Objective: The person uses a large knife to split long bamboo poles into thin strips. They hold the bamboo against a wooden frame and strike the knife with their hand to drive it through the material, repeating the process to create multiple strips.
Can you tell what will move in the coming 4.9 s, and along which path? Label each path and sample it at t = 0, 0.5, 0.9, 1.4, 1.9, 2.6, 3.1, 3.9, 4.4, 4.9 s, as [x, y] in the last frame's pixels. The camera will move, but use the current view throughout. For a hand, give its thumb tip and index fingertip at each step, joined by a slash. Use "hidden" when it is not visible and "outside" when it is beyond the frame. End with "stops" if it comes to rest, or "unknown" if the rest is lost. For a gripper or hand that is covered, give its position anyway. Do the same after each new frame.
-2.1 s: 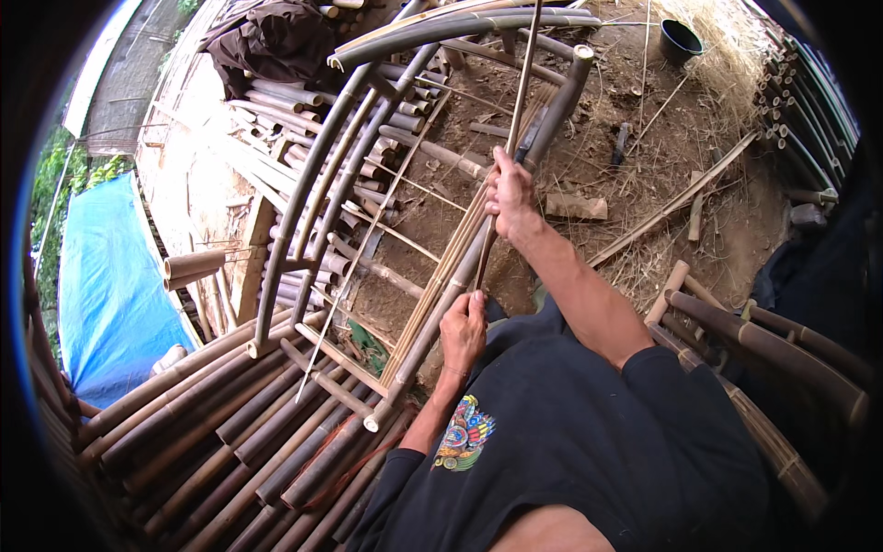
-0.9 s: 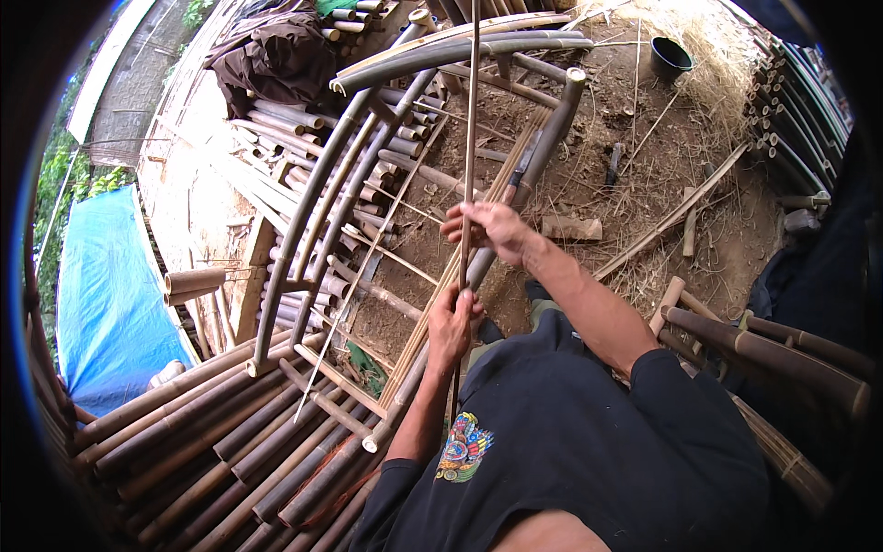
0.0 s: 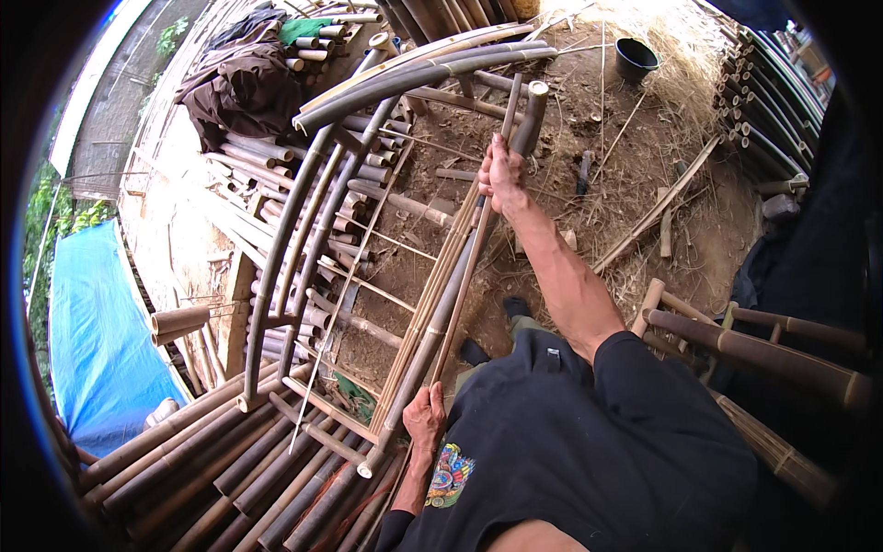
thin bamboo strip: [468, 276] [480, 267] [435, 299] [391, 333] [383, 340] [397, 298] [399, 271] [426, 257] [434, 262] [418, 314]
left hand: [435, 385]/[434, 398] [432, 408]/[435, 433] [429, 377]/[438, 395] [280, 414]/[283, 395] [340, 409]/[343, 399] [375, 355]/[383, 370] [370, 349]/[369, 356] [374, 350]/[374, 364] [390, 336]/[390, 344] [409, 332]/[397, 332]
right hand: [494, 135]/[487, 155] [516, 110]/[526, 136] [485, 370]/[498, 371] [453, 270]/[442, 279] [431, 252]/[424, 261] [434, 182]/[422, 200] [435, 178]/[433, 189] [453, 206]/[457, 208] [444, 225]/[449, 208] [436, 300]/[428, 289]

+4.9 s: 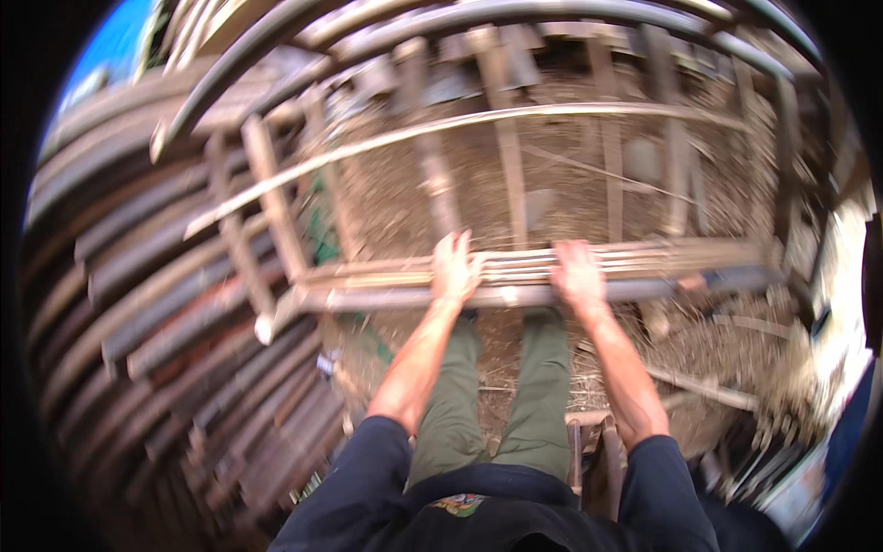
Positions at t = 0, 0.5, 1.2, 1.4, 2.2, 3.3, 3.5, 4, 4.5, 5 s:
thin bamboo strip: [517, 253] [487, 242] [490, 254] [490, 254] [547, 238] [612, 220] [620, 218] [648, 230] [632, 250] [626, 221]
left hand: [482, 256]/[466, 232] [341, 259]/[317, 269] [349, 266]/[330, 270] [352, 265]/[330, 272] [530, 264]/[527, 244] [631, 238]/[616, 241] [635, 244]/[616, 248] [651, 278]/[626, 289] [642, 298]/[620, 301] [636, 252]/[620, 258]
right hand: [554, 270]/[561, 243] [595, 256]/[599, 248] [595, 271]/[599, 265] [591, 278]/[589, 255] [554, 278]/[568, 245] [748, 236]/[747, 239] [762, 236]/[767, 234] [812, 286]/[804, 286] [784, 262]/[768, 257] [763, 244]/[775, 253]

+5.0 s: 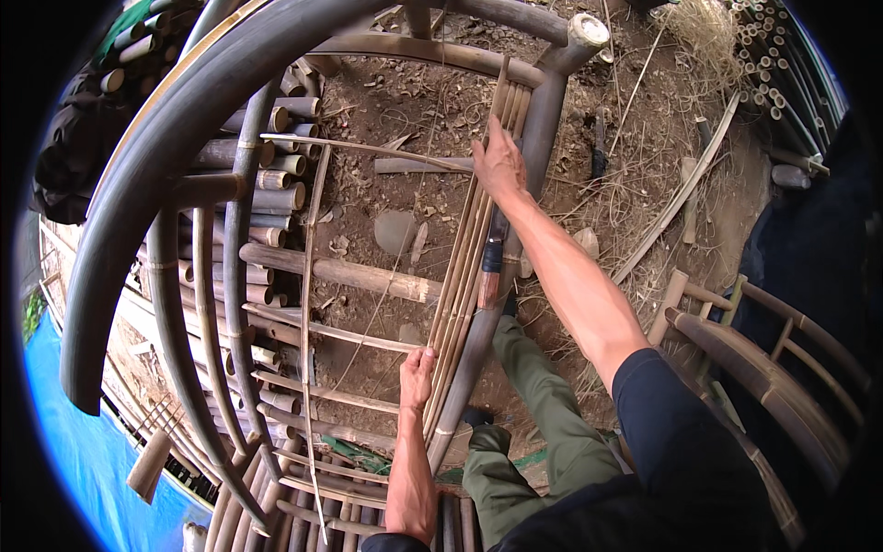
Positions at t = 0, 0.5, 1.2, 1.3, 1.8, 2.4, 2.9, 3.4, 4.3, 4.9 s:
thin bamboo strip: [453, 262] [451, 266] [451, 286] [453, 288] [450, 293] [445, 292] [456, 295] stops
thin bamboo strip: [305, 315] [305, 315] [305, 315] [305, 315] [305, 315] [305, 315] [305, 315] [305, 315] [370, 347] [352, 510]
large knife with wooden handle: [495, 237] [495, 237] [495, 237] [495, 237] [533, 232] [501, 236] [514, 259] [678, 381] [562, 472] outside
left hand: [429, 349]/[435, 357] [421, 350]/[429, 370] [441, 323]/[443, 326] [445, 323]/[444, 326] [441, 311]/[441, 314] [445, 311]/[442, 316] [356, 357]/[343, 362] [565, 449]/[559, 430] [355, 529]/[355, 530] outside
right hand: [475, 144]/[496, 115] [472, 149]/[483, 149] [466, 184]/[476, 157] [473, 199]/[489, 173] [519, 270]/[539, 247] [544, 271]/[527, 245] [550, 314]/[547, 280] [649, 411]/[673, 391] [566, 504]/[577, 495] outside

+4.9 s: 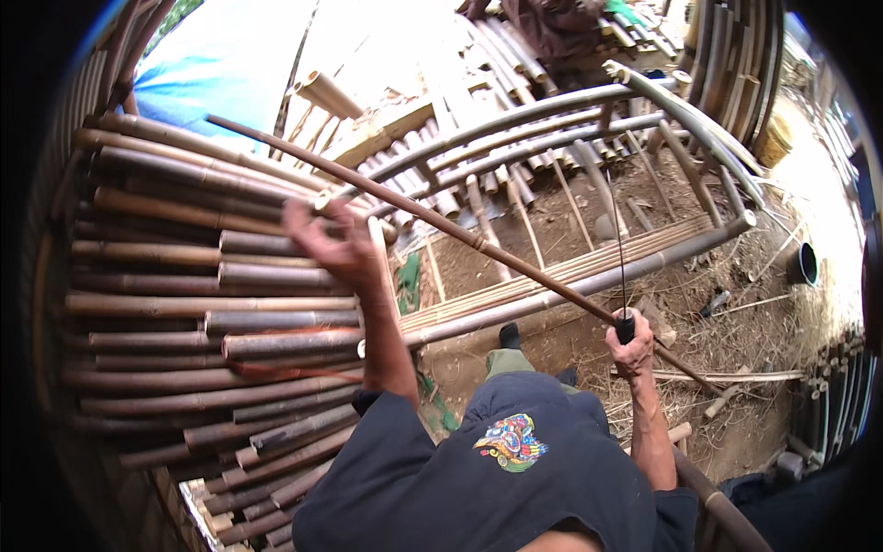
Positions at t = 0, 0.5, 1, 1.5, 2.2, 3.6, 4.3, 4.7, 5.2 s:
thin bamboo strip: [476, 241] [597, 249] [692, 275] [720, 320] [724, 308] [699, 296] [699, 299] [671, 294] [652, 291]
large knife with wooden handle: [622, 276] [680, 342] [683, 424] [750, 313] [742, 330] [707, 290] [696, 281] [657, 304] [651, 336]
left hand: [363, 200]/[329, 191] [527, 19]/[613, 94] [816, 252]/[786, 259] [840, 358]/[816, 350] [840, 340]/[813, 335] [780, 293]/[763, 297] [780, 286]/[759, 292] [734, 272]/[730, 272] [696, 266]/[692, 256]
right hand: [608, 329]/[617, 316] [641, 387]/[662, 380] [655, 440]/[659, 441] [732, 375]/[732, 372] [729, 354]/[732, 359] [697, 323]/[696, 326] [685, 322]/[686, 324] [650, 331]/[649, 336] [640, 347]/[642, 350]

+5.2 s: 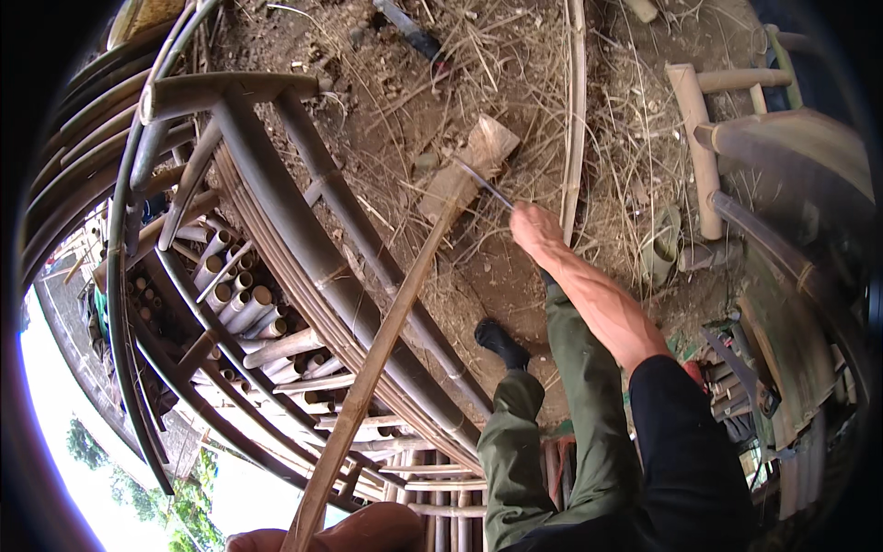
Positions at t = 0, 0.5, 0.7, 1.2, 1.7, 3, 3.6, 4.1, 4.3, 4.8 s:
thin bamboo strip: [386, 331] outside outside outside outside outside outside outside outside hidden
large knife with wooden handle: [494, 190] [548, 299] [655, 395] hidden outside hidden hidden hidden hidden hidden
left hand: [285, 543]/[278, 544] outside outside outside outside outside outside outside outside outside
right hand: [519, 219]/[524, 214] [516, 297]/[500, 319] [581, 397]/[555, 412] unknown

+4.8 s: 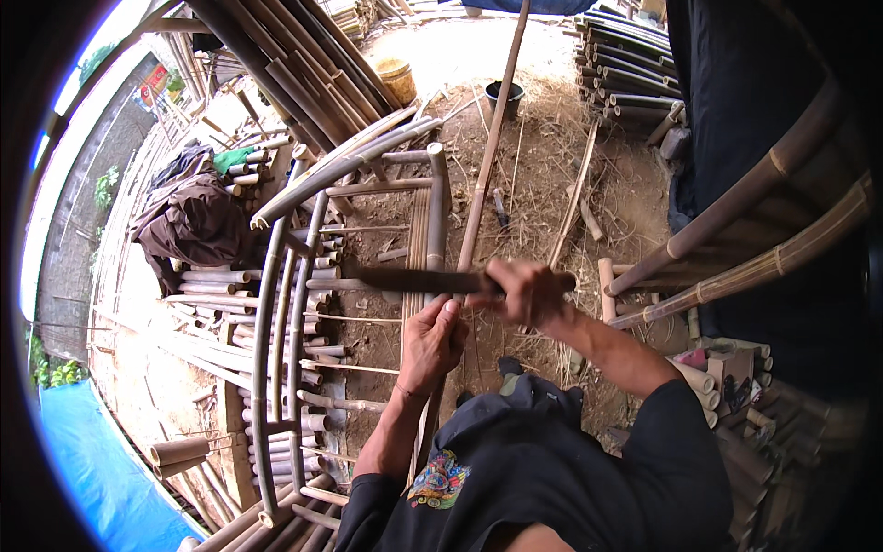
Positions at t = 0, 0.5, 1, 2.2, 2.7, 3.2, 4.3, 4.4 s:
thin bamboo strip: [473, 224] [473, 240] [491, 269] [472, 272] [451, 245] [466, 262] [488, 314] [502, 323]
large knife with wooden handle: [444, 282] [444, 299] [544, 141] [648, 61] [436, 288] [460, 222] [531, 217] [584, 121]
left hand: [452, 304]/[463, 294] [452, 333]/[457, 316] [450, 387]/[458, 373] [406, 427]/[425, 421] [429, 304]/[446, 304] [440, 340]/[453, 320] [405, 456]/[425, 441] [407, 462]/[427, 446]
right hand: [477, 290]/[498, 272] [478, 296]/[499, 278] [557, 174]/[571, 188] [651, 91]/[660, 111] [459, 308]/[491, 278] [478, 262]/[506, 243] [567, 191]/[578, 186] [596, 152]/[608, 156]

